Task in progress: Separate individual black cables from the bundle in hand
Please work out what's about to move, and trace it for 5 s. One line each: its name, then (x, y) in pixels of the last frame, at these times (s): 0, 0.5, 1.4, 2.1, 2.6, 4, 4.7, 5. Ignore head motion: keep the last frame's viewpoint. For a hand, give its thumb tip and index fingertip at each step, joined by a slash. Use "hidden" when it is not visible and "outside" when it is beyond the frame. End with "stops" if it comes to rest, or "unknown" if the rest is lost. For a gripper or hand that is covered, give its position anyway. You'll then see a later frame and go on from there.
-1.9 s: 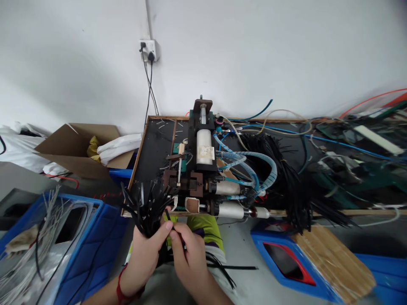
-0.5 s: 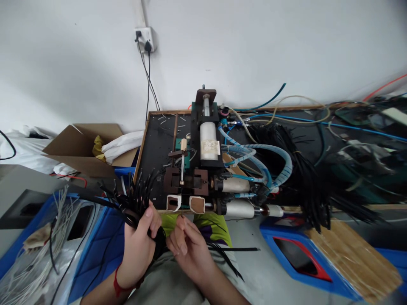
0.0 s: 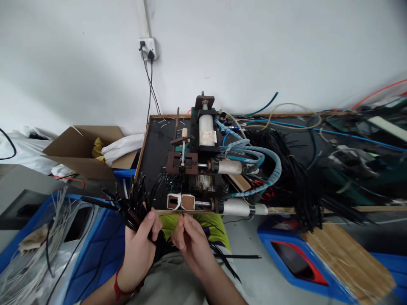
single black cable: hidden hidden (167, 226) (159, 237) (188, 214) (180, 214) (184, 214) (181, 218)
left hand: (155, 208)/(152, 213) (161, 213)/(160, 213) (161, 216)/(159, 222) (153, 209)/(151, 231) (144, 207)/(150, 208) (151, 212)/(150, 213) (155, 215)/(152, 219) (156, 215)/(153, 218)
right hand: (185, 213)/(180, 226) (217, 232)/(216, 246) (171, 229)/(169, 236) (167, 242)/(166, 260) (190, 221)/(188, 237) (181, 215)/(179, 230) (185, 216)/(176, 228) (183, 223)/(176, 236)

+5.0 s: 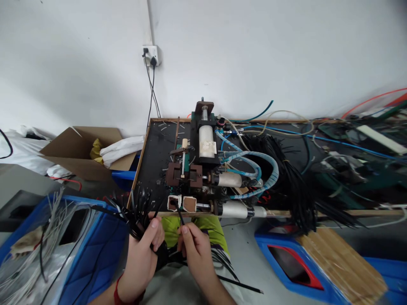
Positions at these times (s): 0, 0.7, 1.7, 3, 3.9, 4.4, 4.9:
bundle of black cables: (139, 223) (155, 228) (142, 218) (141, 221) (156, 229) (150, 226) (146, 221)
left hand: (158, 215)/(155, 219) (176, 230)/(166, 228) (161, 209)/(158, 200) (164, 218)/(153, 223) (176, 232)/(168, 223) (171, 222)/(165, 224) unknown
right hand: (184, 225)/(176, 237) (187, 234)/(180, 231) (184, 229)/(177, 249) (185, 217)/(179, 228) (191, 233)/(186, 229) (178, 241)/(172, 248) (179, 238)/(172, 259)

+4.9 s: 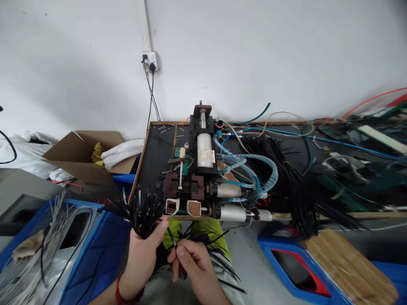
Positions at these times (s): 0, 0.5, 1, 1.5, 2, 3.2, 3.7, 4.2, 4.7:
bundle of black cables: (144, 224) (140, 219) (138, 219) (137, 223) (137, 227) (141, 226) (140, 221) (134, 217) (135, 218)
single black cable: (173, 240) (181, 218) (181, 217) (181, 219) (176, 235) hidden hidden hidden hidden
single black cable: hidden hidden hidden hidden hidden (203, 223) (179, 226) (181, 219) (178, 219)
right hand: (177, 242)/(170, 263) (182, 220)/(179, 233) (182, 218)/(179, 231) (183, 218)/(177, 230) (182, 234)/(183, 255) (196, 229)/(186, 234) (181, 231)/(177, 254) (182, 222)/(179, 237) (180, 222)/(178, 238)

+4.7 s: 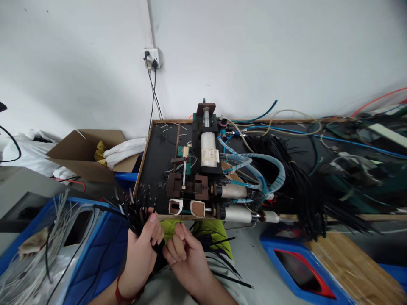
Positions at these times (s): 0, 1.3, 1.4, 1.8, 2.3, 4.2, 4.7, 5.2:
bundle of black cables: (137, 219) (152, 231) (156, 232) (146, 227) hidden hidden (143, 224) hidden
single black cable: hidden hidden hidden (204, 227) (181, 227) hidden hidden hidden
single black cable: hidden hidden hidden hidden hidden hidden (208, 225) (195, 239)
left hand: (157, 212)/(154, 215) (170, 229)/(164, 232) (175, 232)/(169, 232) (165, 220)/(168, 226) unknown
right hand: (183, 223)/(181, 239) (212, 234)/(218, 252) (204, 233)/(203, 242) (197, 231)/(185, 240) (185, 232)/(179, 253) (219, 236)/(226, 259) (197, 227)/(185, 237) (199, 251)/(191, 261)

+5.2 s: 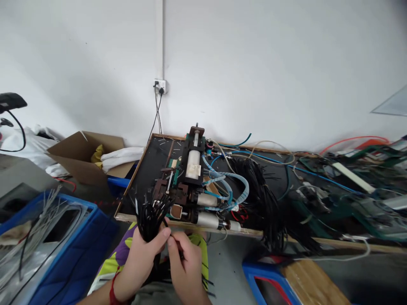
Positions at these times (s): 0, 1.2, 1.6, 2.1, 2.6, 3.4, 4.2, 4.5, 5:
bundle of black cables: hidden (130, 202) (127, 203) (129, 204) (129, 204) (132, 211) (136, 215) (137, 216) (123, 208)
single black cable: (169, 229) (164, 211) (162, 213) (163, 214) (163, 215) (163, 240) hidden hidden hidden
single black cable: hidden hidden hidden hidden hidden hidden (188, 223) (156, 221) (168, 217)
right hand: (169, 237)/(162, 246) (166, 212)/(164, 227) (162, 216)/(162, 227) (164, 218)/(163, 227) (164, 217)/(163, 226) (168, 243)/(167, 260) (180, 225)/(172, 227) (156, 226)/(151, 237) (168, 218)/(163, 230)

